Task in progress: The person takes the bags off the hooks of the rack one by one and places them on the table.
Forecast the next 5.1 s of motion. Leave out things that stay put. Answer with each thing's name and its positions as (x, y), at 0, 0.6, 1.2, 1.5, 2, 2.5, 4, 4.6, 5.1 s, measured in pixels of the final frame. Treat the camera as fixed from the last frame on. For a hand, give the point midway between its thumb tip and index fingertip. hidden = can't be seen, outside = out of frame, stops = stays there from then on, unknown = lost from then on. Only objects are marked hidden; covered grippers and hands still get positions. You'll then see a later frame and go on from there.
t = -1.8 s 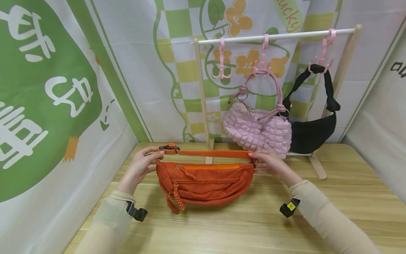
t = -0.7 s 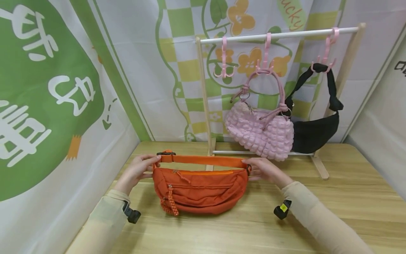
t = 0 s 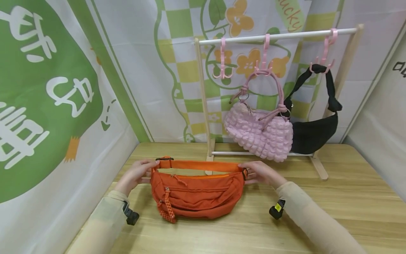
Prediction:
orange waist bag: (198, 194) (196, 197) (195, 198) (195, 198) (195, 198) (193, 199) stops
left hand: (154, 161) (154, 165) (153, 169) (153, 170) (153, 170) (151, 171) (149, 174) (150, 168) (152, 162)
right hand: (232, 166) (229, 171) (228, 172) (228, 171) (227, 171) (225, 172) (224, 173) (230, 167) (236, 162)

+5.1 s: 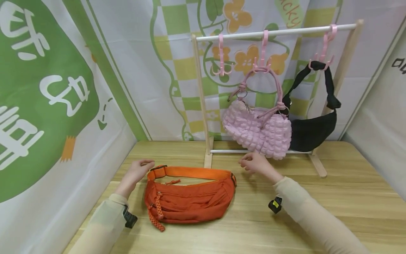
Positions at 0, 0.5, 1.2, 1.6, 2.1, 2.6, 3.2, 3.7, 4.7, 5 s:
left hand: (150, 161) (159, 155) (168, 146) (173, 140) (181, 129) (189, 125) (199, 126) (205, 122) (217, 111) (220, 106)
right hand: (234, 161) (243, 154) (254, 145) (260, 140) (266, 133) (270, 127) (274, 120) (278, 113) (280, 102) (279, 100)

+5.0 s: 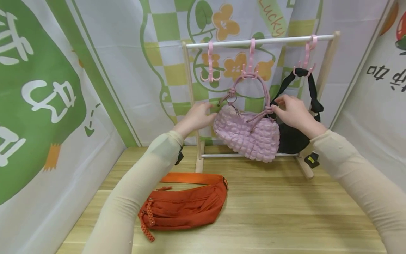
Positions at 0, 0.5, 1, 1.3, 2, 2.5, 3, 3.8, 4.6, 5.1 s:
left hand: (210, 111) (213, 105) (219, 99) (221, 92) (229, 80) (235, 65) (238, 52) (246, 46) stops
right hand: (267, 105) (266, 103) (266, 101) (266, 100) (266, 98) (265, 96) (264, 94) (264, 94) (262, 94) (261, 95)

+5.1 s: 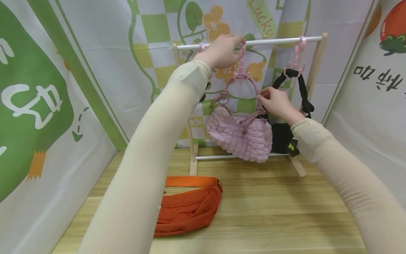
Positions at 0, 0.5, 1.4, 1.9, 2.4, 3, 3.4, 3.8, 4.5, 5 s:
pink quilted handbag: (240, 135) (240, 134) (240, 134) (243, 136) (246, 136) (250, 135) (252, 134) (253, 132) (253, 127) (255, 125)
right hand: (253, 96) (252, 97) (248, 101) (250, 100) (252, 97) (255, 91) (256, 86) (256, 80) (254, 71) (256, 66)

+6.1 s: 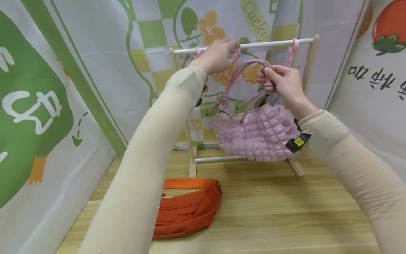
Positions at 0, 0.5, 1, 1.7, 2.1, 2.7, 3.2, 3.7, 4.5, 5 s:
pink quilted handbag: (256, 133) (256, 136) (258, 139) (256, 142) (256, 145) (257, 147) (257, 149) (257, 151) (256, 154) (255, 156)
left hand: (231, 55) (231, 53) (232, 55) (230, 68) (226, 77) (221, 92) (220, 97) (220, 102) (222, 114) (223, 121)
right hand: (256, 71) (257, 74) (257, 78) (257, 82) (257, 84) (257, 88) (258, 89) (259, 92) (258, 96) (259, 97)

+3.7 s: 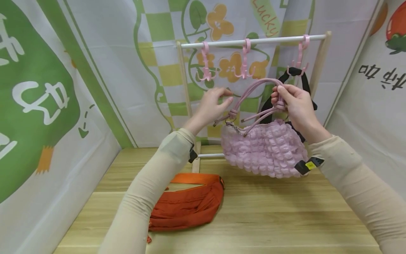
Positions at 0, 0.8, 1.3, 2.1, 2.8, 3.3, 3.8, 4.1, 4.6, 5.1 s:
pink quilted handbag: (264, 149) (263, 152) (262, 153) (253, 153) (245, 155) (242, 154) stops
left hand: (227, 98) (229, 111) (229, 118) (223, 114) (220, 112) (216, 110) (213, 107) (212, 108) (207, 106) (205, 106)
right hand: (267, 89) (267, 93) (268, 94) (271, 96) (269, 104) (266, 109) (263, 114) (261, 119) (258, 120) (259, 123)

